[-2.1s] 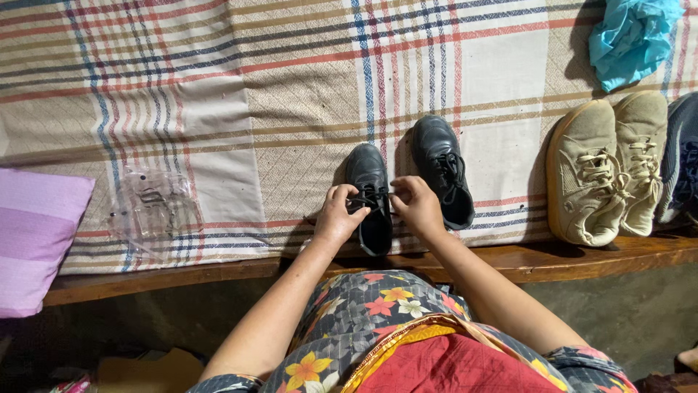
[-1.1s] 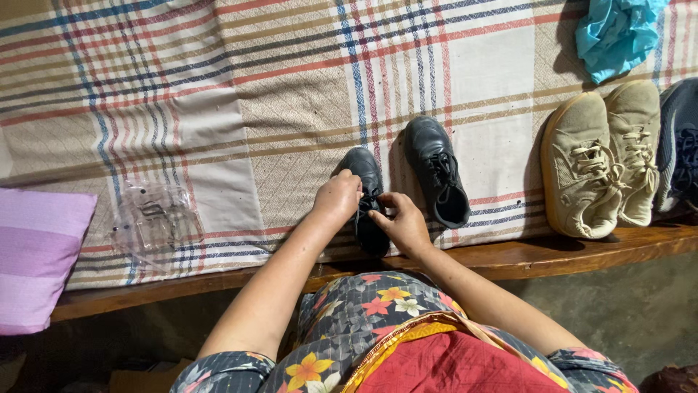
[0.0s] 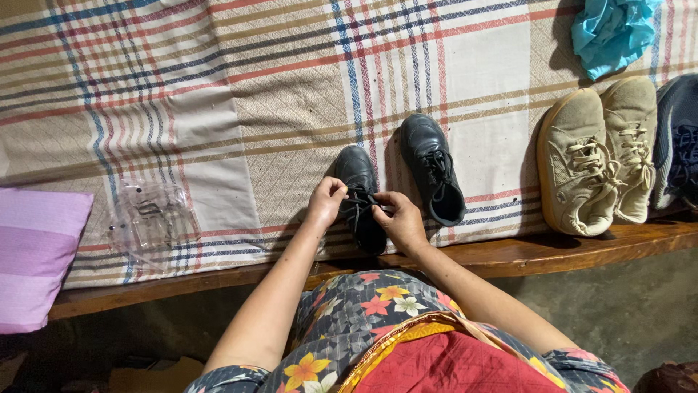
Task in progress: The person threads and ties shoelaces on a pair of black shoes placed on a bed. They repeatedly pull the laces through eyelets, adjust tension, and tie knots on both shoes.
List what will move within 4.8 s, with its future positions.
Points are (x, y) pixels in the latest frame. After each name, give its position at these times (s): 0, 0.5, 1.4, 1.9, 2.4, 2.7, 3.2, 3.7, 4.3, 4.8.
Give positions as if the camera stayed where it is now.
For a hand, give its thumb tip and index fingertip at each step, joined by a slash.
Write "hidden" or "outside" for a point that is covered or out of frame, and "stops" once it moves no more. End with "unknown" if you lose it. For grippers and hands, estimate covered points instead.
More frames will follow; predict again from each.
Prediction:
left hand: (349, 188)/(345, 186) (359, 192)/(353, 188) (339, 194)/(335, 187) (356, 206)/(340, 179) (362, 210)/(346, 176) (360, 209)/(347, 176) (357, 202)/(350, 195) (356, 203)/(352, 201) (363, 200)/(359, 198) (347, 210)/(345, 208)
right hand: (373, 209)/(376, 197) (372, 211)/(371, 191) (376, 196)/(375, 189) (373, 198)/(377, 192) (375, 198)/(377, 193) (386, 198)/(387, 199) (390, 196)/(388, 192) (375, 201)/(384, 192) (375, 205)/(380, 192) (378, 200)/(381, 194)

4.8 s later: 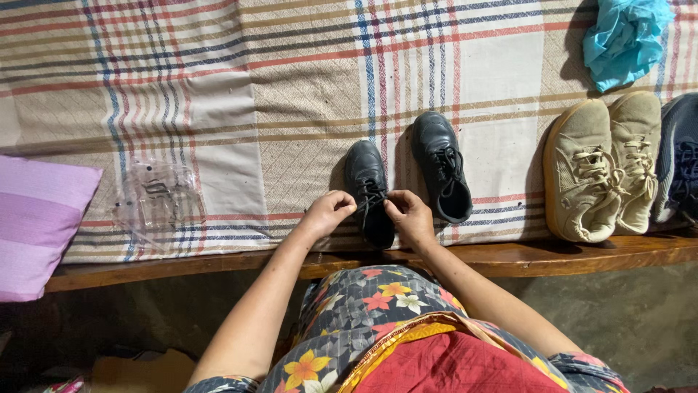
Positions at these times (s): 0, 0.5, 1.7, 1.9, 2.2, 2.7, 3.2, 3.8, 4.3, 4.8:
black leather shoe: (370, 193) (371, 190) (358, 182) (358, 184) (353, 189) (361, 184) (371, 178) (376, 177) stops
black shoelace: (371, 194) (371, 188) (355, 185) (355, 187) (349, 192) (356, 186) (367, 182) (377, 182) (382, 184) (384, 185)
left hand: (352, 209)/(350, 208) (355, 200)/(349, 187) (357, 218)/(346, 208) (356, 218)/(345, 208) (354, 220)/(342, 211) (354, 221)/(340, 210) (360, 217)/(344, 205) (364, 214)/(350, 202) (366, 205)/(354, 198) (366, 205)/(356, 198)
right hand: (385, 201)/(387, 195) (387, 212)/(391, 198) (374, 194)/(371, 185) (373, 191)/(373, 185) (371, 199)/(369, 191) (376, 199)/(379, 190) (395, 188)/(392, 185) (428, 216)/(422, 212) (435, 229)/(435, 226) (473, 227)/(473, 227)

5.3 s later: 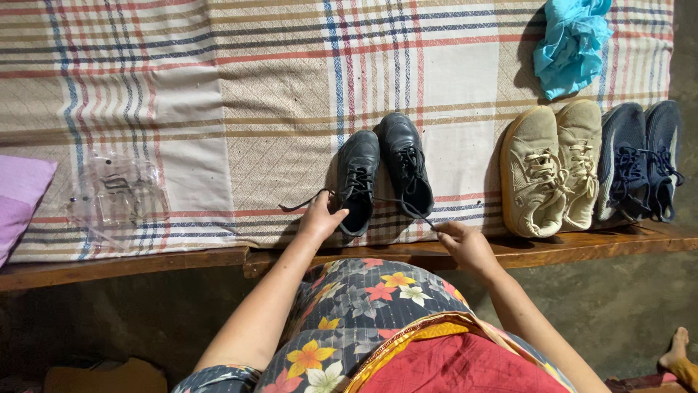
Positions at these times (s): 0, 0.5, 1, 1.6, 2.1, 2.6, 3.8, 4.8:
black leather shoe: (357, 181) (358, 180) (353, 176) (358, 169) (359, 169) (361, 173) (409, 185) (370, 249)
black shoelace: (359, 184) (358, 182) (354, 180) (355, 177) (356, 177) (356, 176) (417, 213) (363, 260)
left hand: (344, 209)/(329, 193) (341, 188)/(338, 186) (329, 190)/(329, 194) (340, 189)/(342, 187) (323, 185)/(326, 187) (336, 200)/(322, 195) (361, 261)/(351, 237) (332, 282)/(332, 258)
right hand: (439, 236)/(440, 227) (365, 219)/(375, 208) (374, 203)/(375, 185) (347, 192)/(353, 190) (354, 195)/(361, 191) (370, 200)/(383, 183) (478, 166)/(432, 152) (457, 249)/(441, 210)

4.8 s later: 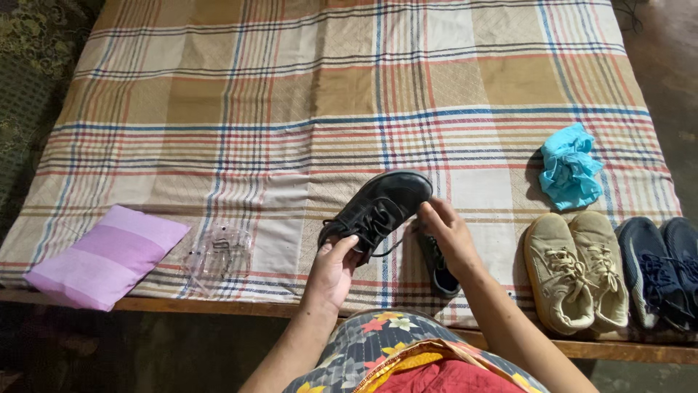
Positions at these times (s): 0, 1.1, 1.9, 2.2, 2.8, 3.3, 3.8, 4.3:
black leather shoe: (376, 215) (386, 226) (390, 216) (393, 222) stops
black shoelace: (372, 222) (379, 230) (391, 210) (395, 214) (397, 214) (392, 221) (392, 215) (400, 222)
left hand: (353, 238)/(354, 226) (351, 231)/(353, 230) (369, 203)/(367, 200) (395, 209)/(395, 205) (390, 220)/(391, 217) (372, 216)/(376, 213) (378, 211)/(380, 210) (398, 218)/(401, 212)
right hand: (424, 202)/(419, 192) (410, 196)/(411, 198) (406, 207)/(403, 211) (386, 224)/(388, 221) (396, 215)/(399, 200) (419, 232)/(412, 232) (397, 209)/(400, 215) (401, 225)/(402, 224)

